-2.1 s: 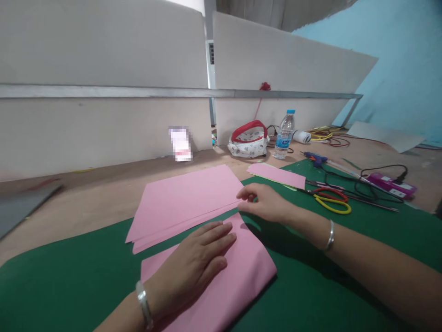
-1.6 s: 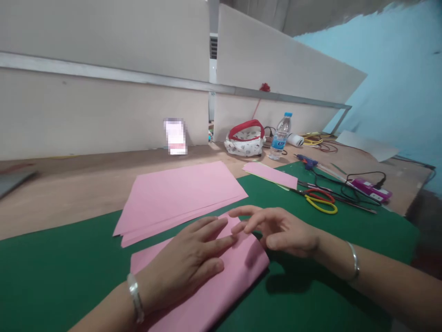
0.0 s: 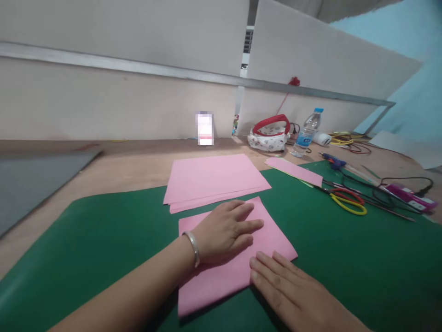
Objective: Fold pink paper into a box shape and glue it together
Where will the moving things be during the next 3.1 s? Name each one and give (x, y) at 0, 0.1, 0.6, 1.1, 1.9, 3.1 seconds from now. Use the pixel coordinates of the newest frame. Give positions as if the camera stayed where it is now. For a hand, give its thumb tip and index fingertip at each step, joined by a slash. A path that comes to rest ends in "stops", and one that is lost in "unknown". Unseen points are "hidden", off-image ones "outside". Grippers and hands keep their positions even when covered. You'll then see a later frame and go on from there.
left hand: (254, 239)/(264, 226) (254, 239)/(264, 226) (255, 242)/(263, 225) (253, 241)/(263, 225) (256, 242)/(265, 228) (240, 204)/(246, 193)
right hand: (272, 309)/(249, 285) (265, 315)/(242, 291) outside unknown

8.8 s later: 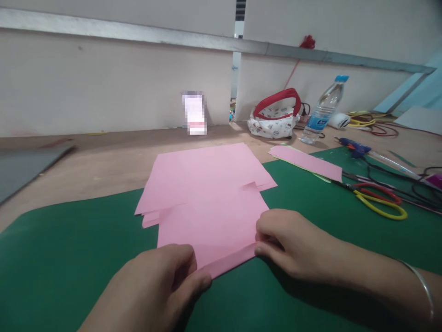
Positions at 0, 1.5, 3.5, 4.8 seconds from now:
left hand: (206, 270)/(179, 294) (208, 264)/(179, 289) (262, 328)/(251, 256) unknown
right hand: (258, 249)/(270, 251) (256, 246)/(268, 250) (278, 266)/(282, 278) (283, 254)/(287, 261)

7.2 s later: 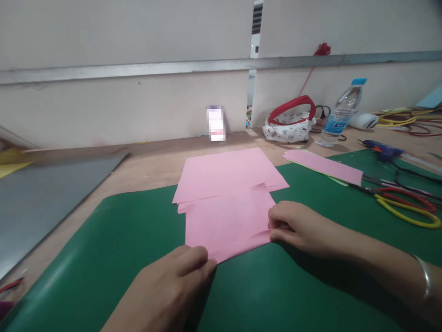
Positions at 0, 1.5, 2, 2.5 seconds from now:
folded pink paper sheet: (229, 221) (229, 224) (223, 225) (216, 226)
right hand: (271, 234)/(280, 236) (243, 301)/(237, 258) (306, 241)/(303, 229) (271, 246)/(273, 254)

